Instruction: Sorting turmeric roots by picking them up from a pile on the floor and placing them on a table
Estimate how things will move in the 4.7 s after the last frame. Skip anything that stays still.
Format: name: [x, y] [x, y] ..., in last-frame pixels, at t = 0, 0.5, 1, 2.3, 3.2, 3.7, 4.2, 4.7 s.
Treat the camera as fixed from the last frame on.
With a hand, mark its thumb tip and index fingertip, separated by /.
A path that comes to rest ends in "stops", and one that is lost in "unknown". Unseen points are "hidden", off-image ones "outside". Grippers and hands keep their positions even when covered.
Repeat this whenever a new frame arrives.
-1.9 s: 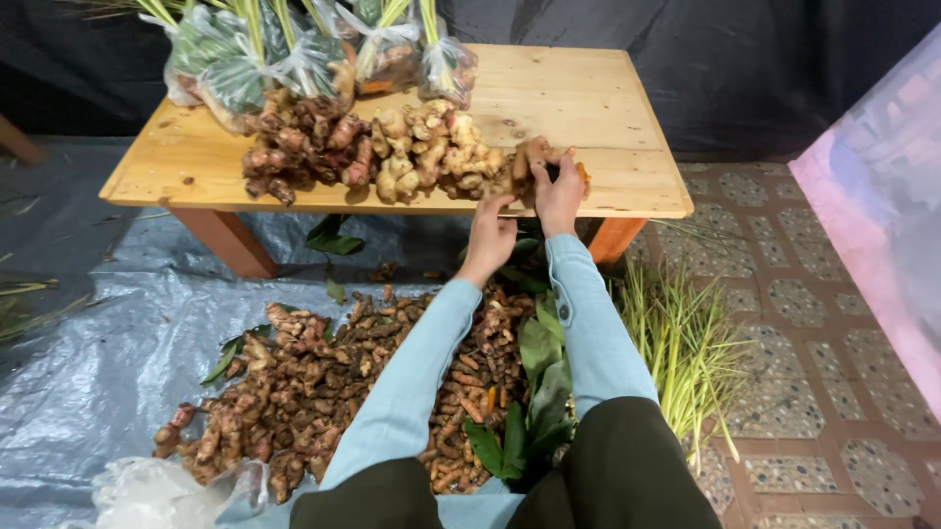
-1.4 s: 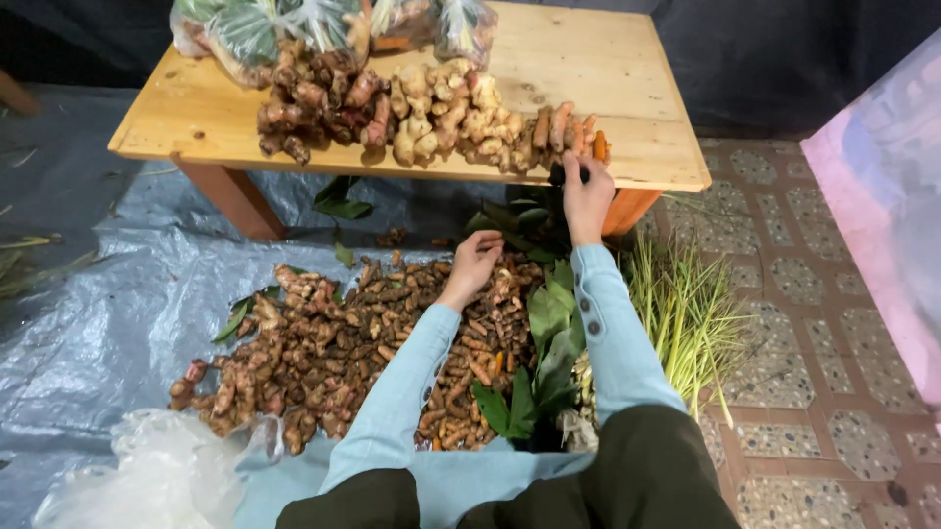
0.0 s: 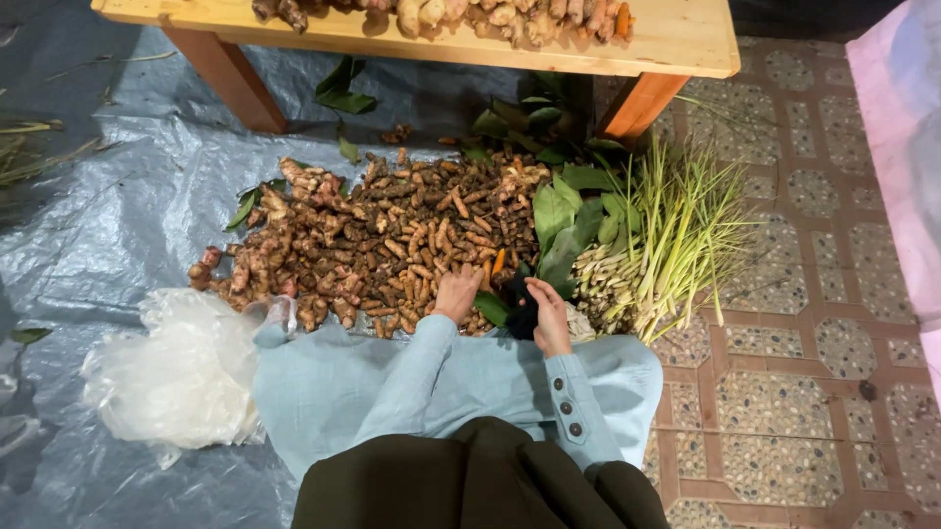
black cloth: [519, 303] [515, 300] [516, 288] [501, 288] [504, 285] [474, 290] [512, 282] [493, 293]
handful of tan turmeric roots: hidden [466, 275] [477, 279] [475, 286] [469, 288] [470, 310] [471, 296] [469, 292]
left hand: [473, 279]/[481, 274] [476, 274]/[479, 272] [483, 276]/[479, 290] [470, 283]/[480, 280] [488, 298]/[483, 283] [482, 318]/[483, 289] [483, 293]/[477, 282] [494, 304]/[485, 275]
right hand: [528, 283]/[527, 278] [528, 289]/[524, 274] [525, 294]/[527, 270] [517, 276]/[516, 255] [517, 276]/[511, 257] [472, 293]/[464, 275] [533, 258]/[534, 252] [488, 280]/[488, 270]

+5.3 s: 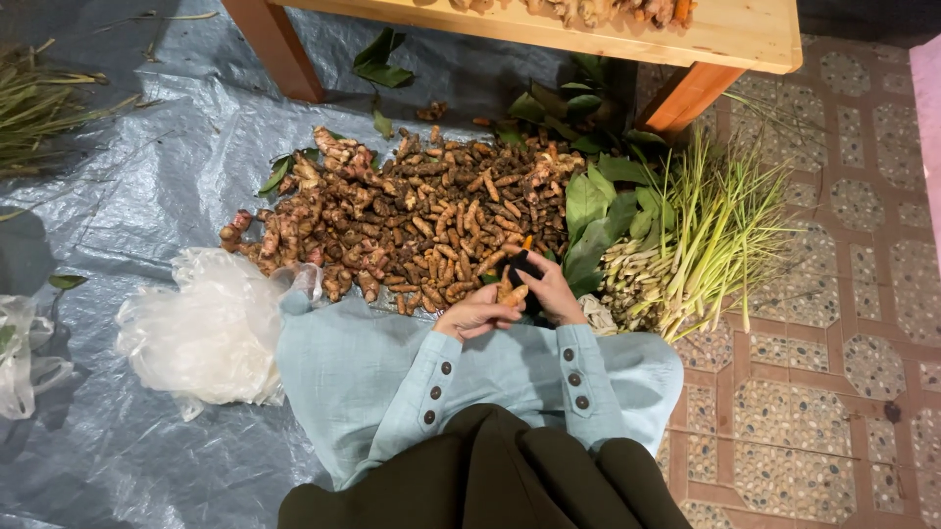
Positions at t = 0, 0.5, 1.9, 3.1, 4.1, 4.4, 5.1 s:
black cloth: [525, 276] [536, 280] [497, 302] [518, 271] [517, 281] [508, 280] [510, 286]
handful of tan turmeric roots: [510, 295] [511, 287] [460, 274] [482, 276] [484, 272] [485, 282] [487, 288]
left hand: [523, 319]/[522, 294] [513, 274]/[520, 281] [490, 279]/[472, 266] [503, 281]/[499, 262] [500, 265]/[491, 250] [488, 268]/[486, 260] [483, 257]/[502, 261]
right hand: [504, 272]/[503, 247] [542, 253]/[537, 248] [482, 285]/[504, 276] [511, 256]/[511, 257] [507, 265]/[510, 272] [519, 262]/[514, 250] [505, 277]/[509, 268]

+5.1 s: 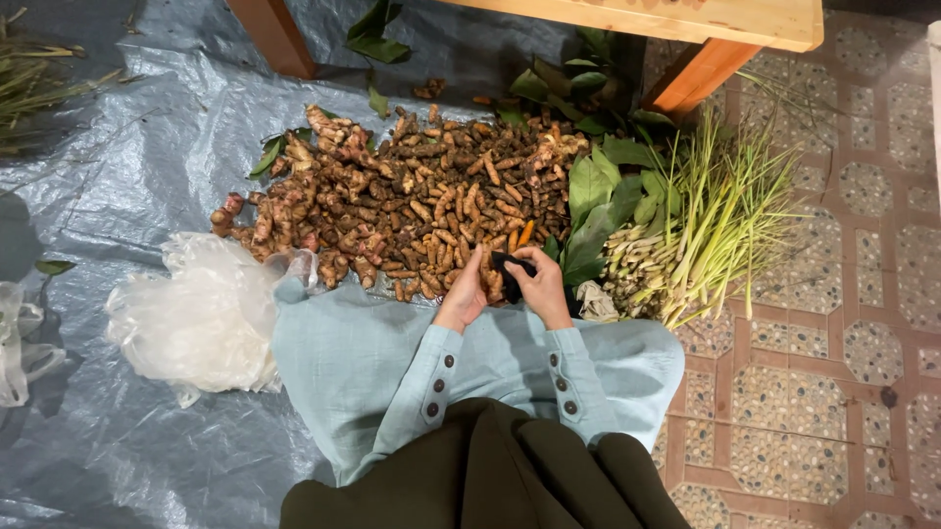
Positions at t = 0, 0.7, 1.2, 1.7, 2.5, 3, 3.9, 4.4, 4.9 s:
black cloth: [510, 273] [528, 269] [518, 268] [538, 266] [526, 275] [517, 293] [512, 246] [531, 264] [528, 246]
bright orange turmeric root: [526, 232] [526, 232] [526, 232] [526, 232] [529, 233] [509, 249] [504, 265] [513, 256] [511, 271]
broad dark green leaf: hidden [506, 279] [503, 279] [512, 299] stops
left hand: [483, 244]/[502, 247] [477, 258]/[476, 252] [481, 262]/[477, 255] [481, 260]/[478, 255] [488, 266]/[479, 257] [499, 259]/[485, 253] [505, 260]/[501, 252] [504, 257]/[504, 256] [512, 258]/[508, 247]
right hand: [506, 264]/[510, 255] [512, 267]/[519, 260] [511, 269]/[514, 255] [545, 252]/[547, 252] [518, 242]/[532, 243] [501, 263]/[506, 253] [517, 245]/[516, 240] [539, 238]/[544, 226] [520, 239]/[525, 237]

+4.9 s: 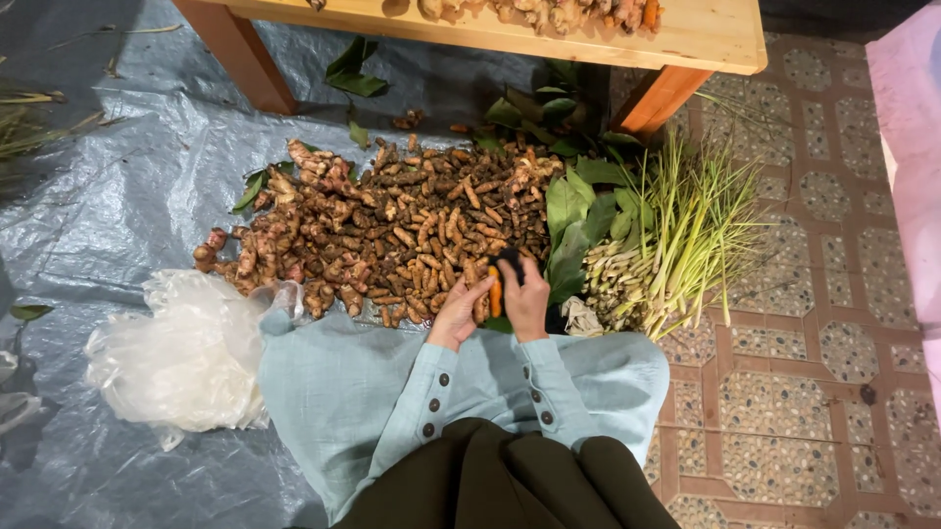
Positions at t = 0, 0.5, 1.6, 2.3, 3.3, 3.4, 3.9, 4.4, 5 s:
black cloth: [510, 266] [501, 298] [569, 225] [672, 56] [650, 17] [650, 16] [672, 60] [558, 245] [506, 308]
handful of tan turmeric roots: [478, 297] [474, 279] [541, 186] outside outside outside outside outside hidden
bright orange turmeric root: [496, 291] [485, 264] [556, 184] outside outside outside [645, 4] [645, 4] hidden
broad dark green leaf: [498, 323] [498, 323] [498, 323] [498, 323] [498, 323] [498, 323] [498, 323] [498, 323] [486, 301]
left hand: [496, 279]/[491, 268] [460, 259]/[473, 253] [526, 175]/[528, 175] outside [630, 0]/outside [622, 7]/outside [597, 71]/[604, 33] [480, 250]/[471, 235] [468, 291]/[464, 277]
right hand: [502, 260]/[507, 258] [470, 302]/[490, 259] [555, 202]/[578, 184] [659, 31]/[683, 22] [635, 12]/outside [633, 13]/outside [656, 37]/[680, 26] [572, 245]/[579, 212] [506, 293]/[497, 290]

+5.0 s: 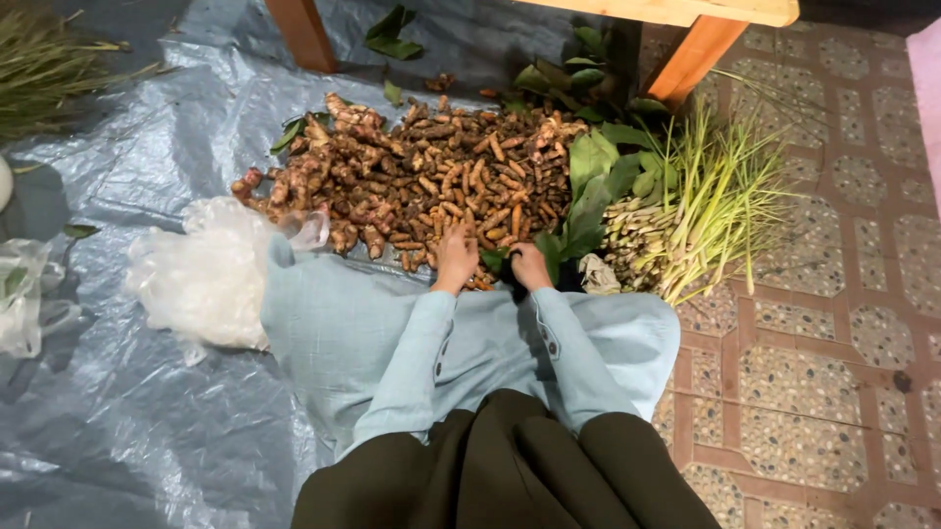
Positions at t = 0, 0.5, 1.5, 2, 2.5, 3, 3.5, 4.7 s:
black cloth: [513, 267] [563, 236] [552, 256] [538, 258] [493, 258] [497, 254] [483, 236] [500, 236]
handful of brown turmeric roots: hidden hidden [508, 254] [492, 246] [478, 238] [469, 240] [475, 262] [484, 253]
broad dark green leaf: [494, 260] [603, 216] [586, 231] stops
left hand: [475, 239]/[472, 227] [467, 268]/[465, 263] [514, 270]/[517, 252] [509, 263]/[499, 247] [481, 237]/[485, 237] [478, 231]/[477, 227] [480, 245]/[489, 244] [490, 244]/[493, 240]
right hand: [514, 252]/[506, 249] [578, 218]/[577, 205] [571, 238]/[573, 233] [553, 240]/[555, 235] [498, 239]/[504, 235] [515, 234]/[518, 233] [478, 235]/[479, 228] [497, 221]/[500, 217]

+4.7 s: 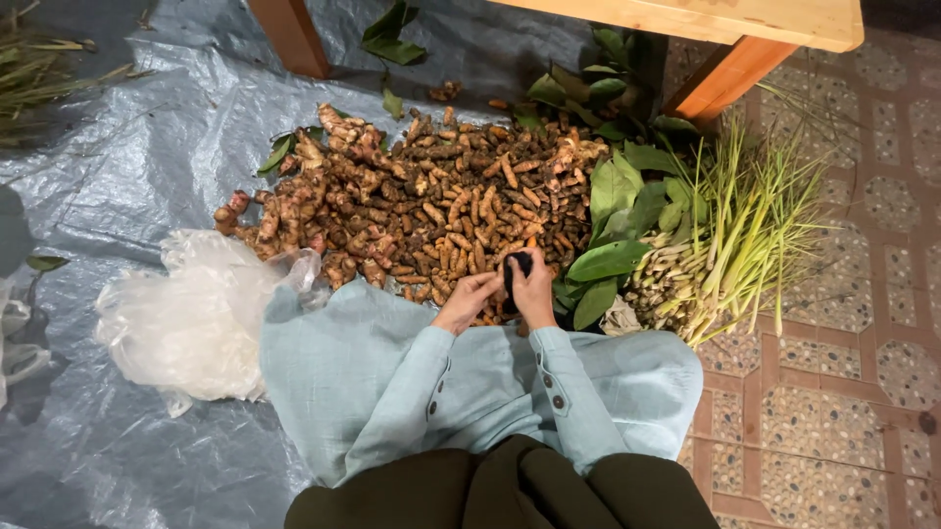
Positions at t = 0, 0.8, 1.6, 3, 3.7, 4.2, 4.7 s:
black cloth: [516, 273] [529, 303] [532, 277] [512, 288] [510, 289] [511, 281] [546, 269]
handful of brown turmeric roots: [497, 288] [492, 298] [491, 280] [486, 285] [486, 288] [485, 274] [482, 267]
left hand: [503, 278]/[506, 273] [507, 293]/[490, 283] [503, 279]/[496, 266] [501, 278]/[495, 270] [494, 284]/[492, 276] [495, 272]/[492, 269] [487, 256]/[484, 248]
right hand: [513, 257]/[516, 252] [518, 298]/[538, 277] [541, 265]/[529, 266] [512, 271]/[511, 266] [505, 269]/[501, 264] [515, 269]/[509, 269] [546, 249]/[551, 246]

